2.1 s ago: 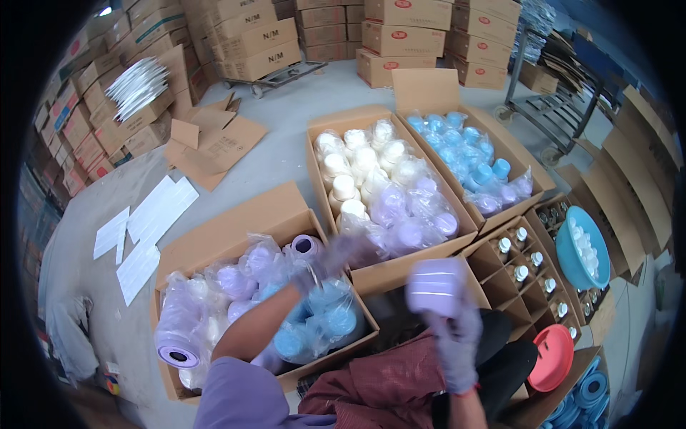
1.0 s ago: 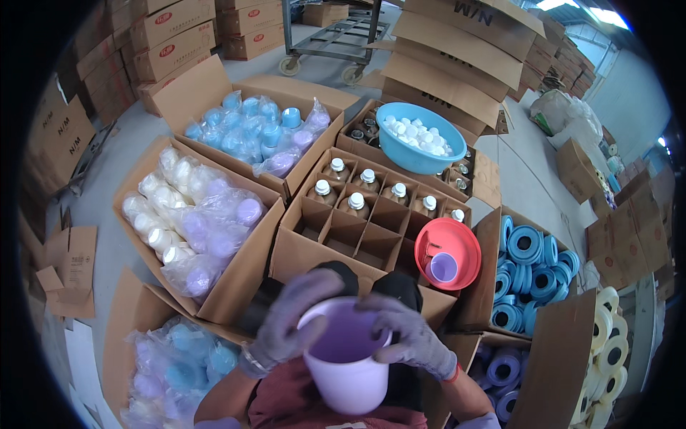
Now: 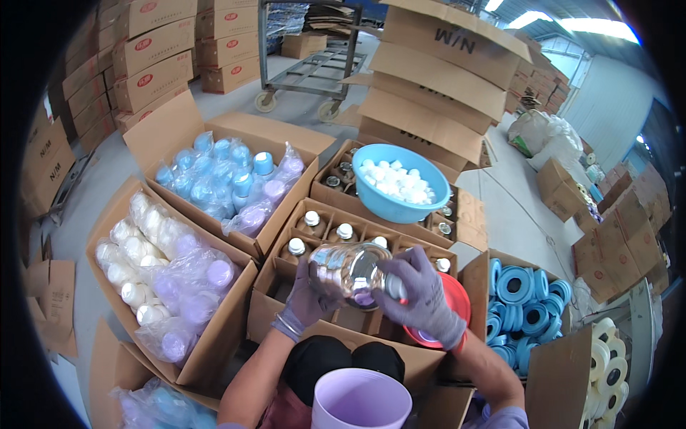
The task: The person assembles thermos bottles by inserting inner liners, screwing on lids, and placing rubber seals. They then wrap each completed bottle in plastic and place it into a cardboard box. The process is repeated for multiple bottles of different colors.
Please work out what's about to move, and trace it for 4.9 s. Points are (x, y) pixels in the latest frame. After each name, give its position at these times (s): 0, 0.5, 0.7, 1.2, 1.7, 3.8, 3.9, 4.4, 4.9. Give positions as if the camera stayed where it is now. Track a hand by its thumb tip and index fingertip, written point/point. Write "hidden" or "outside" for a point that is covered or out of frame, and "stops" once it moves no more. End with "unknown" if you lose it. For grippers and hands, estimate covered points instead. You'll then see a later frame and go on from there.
purple thermos shell: (361, 402) (361, 402) (322, 427) (272, 419) (276, 410) outside stops
silver glass liner: (352, 270) (338, 340) (297, 389) (335, 422) (323, 408) outside stops
purple base with black center: hidden hidden hidden hidden hidden (433, 355) (431, 354) (384, 337) (367, 397)
left hand: (313, 264)/(331, 259) (305, 299)/(314, 260) (299, 408)/(290, 350) (277, 428)/(277, 404) (292, 412)/(291, 390) (384, 379)/(410, 337) (385, 386)/(405, 338) (365, 368)/(364, 324) outside/(363, 392)
right hand: (379, 293)/(383, 265) (414, 394)/(420, 364) outside outside outside/(335, 411) (433, 389)/(469, 369) (427, 381)/(456, 365) (382, 366)/(418, 322) (422, 371)/(398, 360)

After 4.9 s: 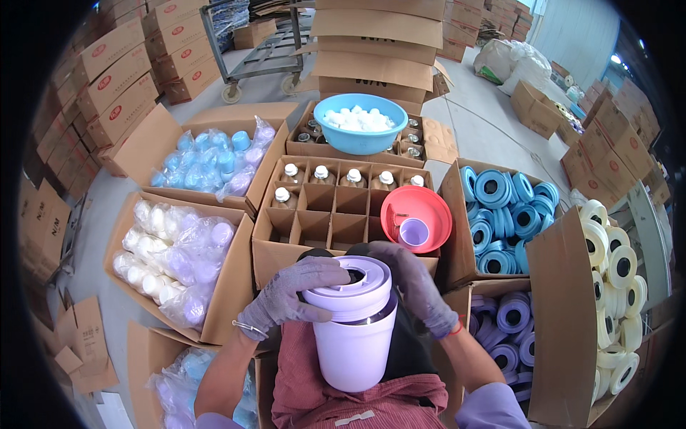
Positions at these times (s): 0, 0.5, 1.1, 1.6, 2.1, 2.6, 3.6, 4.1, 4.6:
purple thermos shell: (354, 345) (355, 348) (381, 382) (389, 345) (392, 357) (382, 369) (346, 343) (357, 338) (366, 362)
purple base with black center: (348, 285) (357, 296) (432, 350) (455, 343) (450, 334) (436, 338) (346, 289) (358, 300) (378, 319)
red-handled pronged tool: (397, 217) (397, 217) (397, 217) (397, 217) (397, 217) (397, 217) (397, 217) (403, 247) (411, 287)
left hand: (331, 325)/(342, 278) (339, 317)/(346, 293) (352, 373)/(357, 343) (363, 353)/(374, 339) (344, 324)/(350, 318) (337, 338)/(348, 340) (286, 316)/(283, 286) (327, 277)/(339, 271) (356, 311)/(351, 294)
right hand: (393, 253)/(371, 249) (362, 283)/(345, 275) (423, 347)/(428, 321) (441, 320)/(432, 303) (449, 308)/(434, 286) (438, 379)/(416, 318) (392, 279)/(383, 271) (389, 224)/(390, 223) (394, 281)/(393, 287)

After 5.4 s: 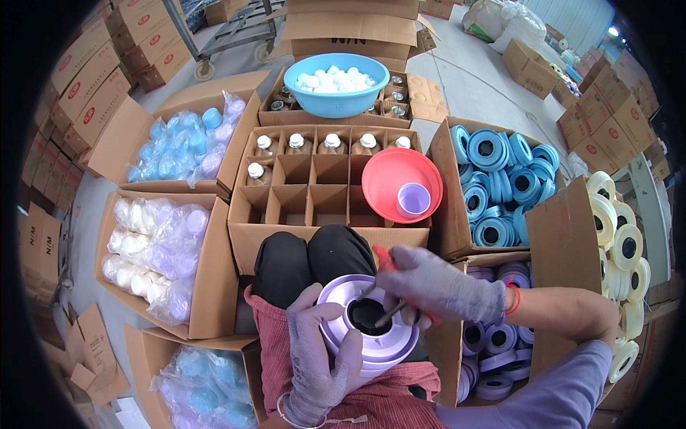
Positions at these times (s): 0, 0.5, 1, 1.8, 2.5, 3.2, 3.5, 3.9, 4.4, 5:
purple thermos shell: (362, 363) (346, 363) (346, 347) (345, 334) (330, 349) (318, 326) (331, 340) (283, 350) (234, 258) (228, 285)
purple cup cap: (414, 198) (414, 198) (414, 198) (414, 198) (414, 198) (414, 198) (414, 198) (414, 198) (370, 173) (319, 248)
purple base with black center: (368, 317) (356, 322) (363, 301) (362, 284) (341, 299) (321, 314) (333, 329) (255, 299) (184, 260) (160, 301)
red-handled pronged tool: (394, 281) (345, 293) (405, 167) (399, 171) stops
left hand: (348, 336)/(332, 310) (322, 312)/(334, 272) (310, 288)/(317, 264) (328, 344)/(328, 318) (301, 338)/(308, 327) (289, 327)/(303, 320) (294, 340)/(307, 328) (250, 371)/(258, 353) (219, 292)/(221, 300) (249, 307)/(249, 282)
right hand: (377, 287)/(391, 289) (347, 313)/(341, 290) (396, 164)/(400, 156) (335, 291)/(327, 272) (350, 369)/(322, 339) (350, 369)/(334, 341) (358, 384)/(352, 353) (345, 236)/(340, 206) (377, 182)/(376, 157) (317, 214)/(297, 209)

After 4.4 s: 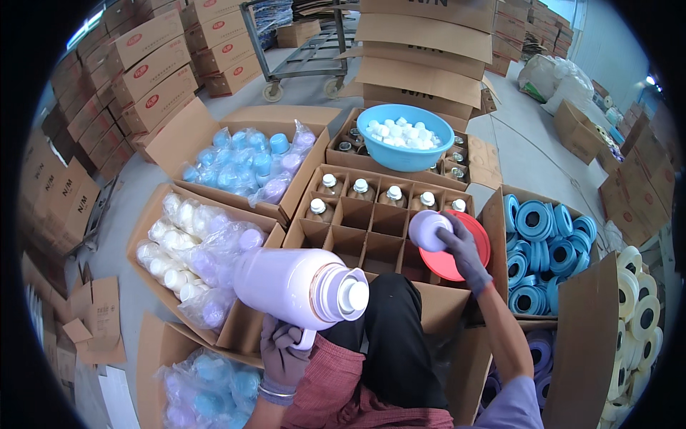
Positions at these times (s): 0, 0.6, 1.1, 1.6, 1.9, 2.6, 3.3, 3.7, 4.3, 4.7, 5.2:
purple thermos shell: (295, 286) (293, 312) (364, 380) (364, 380) (364, 380) (364, 380) (364, 380) (368, 375) (241, 237) (252, 173) (253, 185)
purple cup cap: (430, 231) (387, 299) (370, 321) (370, 321) (370, 321) (370, 321) (370, 321) (371, 321) (174, 258) (247, 145) (249, 171)
purple base with black center: (244, 276) (212, 307) hidden hidden hidden hidden hidden hidden (298, 212) hidden hidden
clear plastic bag: hidden hidden (444, 348) (441, 336) (447, 347) (423, 247) (345, 307) (377, 355) (236, 247) (250, 166) (255, 182)
left hand: (268, 312)/(269, 321) (297, 332)/(300, 310) (258, 358)/(266, 340) (368, 261)/(379, 253) (420, 266)/(418, 261) (395, 243)/(405, 238) (342, 404)/(333, 382) (322, 365)/(320, 337) (228, 283)/(234, 281) (235, 184)/(234, 179) (248, 193)/(245, 182)
right hand: (436, 241)/(437, 216) (390, 265)/(368, 256) (444, 302)/(446, 293) (459, 296)/(444, 297) (475, 317)/(472, 317) (458, 308)/(457, 279) (418, 380)/(419, 372) outside/(414, 424) (319, 236)/(312, 221) (310, 201)/(304, 185) (302, 191)/(300, 184)

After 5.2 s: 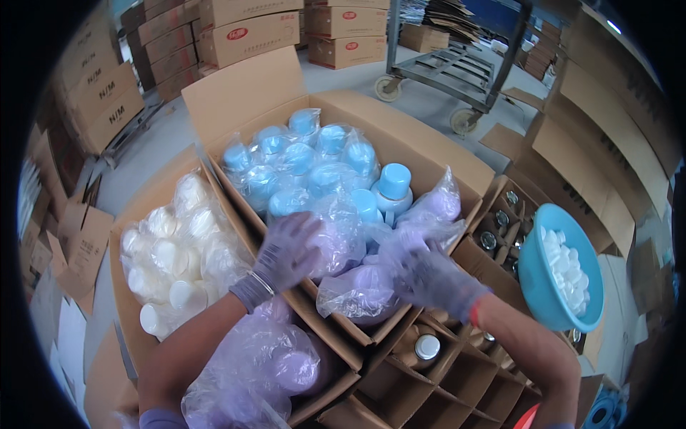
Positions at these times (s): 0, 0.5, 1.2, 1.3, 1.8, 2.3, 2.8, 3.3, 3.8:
purple cup cap: (334, 223) (331, 225) (317, 237) stops
blue thermos shell: (368, 227) (379, 226) (465, 313) (478, 423) outside outside outside outside outside
blue cup cap: (361, 205) (374, 206) (600, 311) hidden outside outside stops
silver glass liner: (422, 349) (422, 349) (422, 349) (422, 349) (422, 349) (424, 339) outside outside hidden
left hand: (316, 253)/(319, 230) (337, 271)/(327, 268) (341, 339)/(396, 312) (360, 405)/(412, 380) unknown
right hand: (405, 292)/(406, 274) (365, 251)/(368, 249) outside/(581, 428) unknown

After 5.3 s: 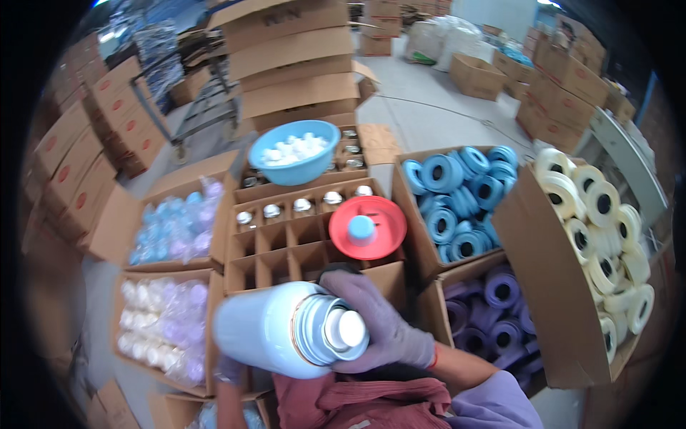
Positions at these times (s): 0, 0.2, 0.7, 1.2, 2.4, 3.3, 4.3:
blue thermos shell: (281, 329) (293, 316) (309, 342) (330, 353) (317, 358) (317, 358) (350, 388)
silver glass liner: (346, 329) (387, 311) (303, 301) (319, 319) (303, 326) (303, 326) hidden
blue base with black center: hidden hidden hidden (473, 254) (257, 254) (282, 298) (357, 351)
left hand: (279, 322)/(273, 308) (277, 306)/(270, 292) (296, 317)/(290, 302) (323, 332)/(310, 328) (254, 282)/(256, 272) (275, 322)/(277, 290) (340, 342)/(345, 323)
right hand: (334, 363)/(330, 279) (350, 325)/(362, 289) (396, 362)/(393, 341) (464, 244)/(473, 229) (276, 268)/(284, 248) (328, 256)/(323, 261) (387, 396)/(363, 363)

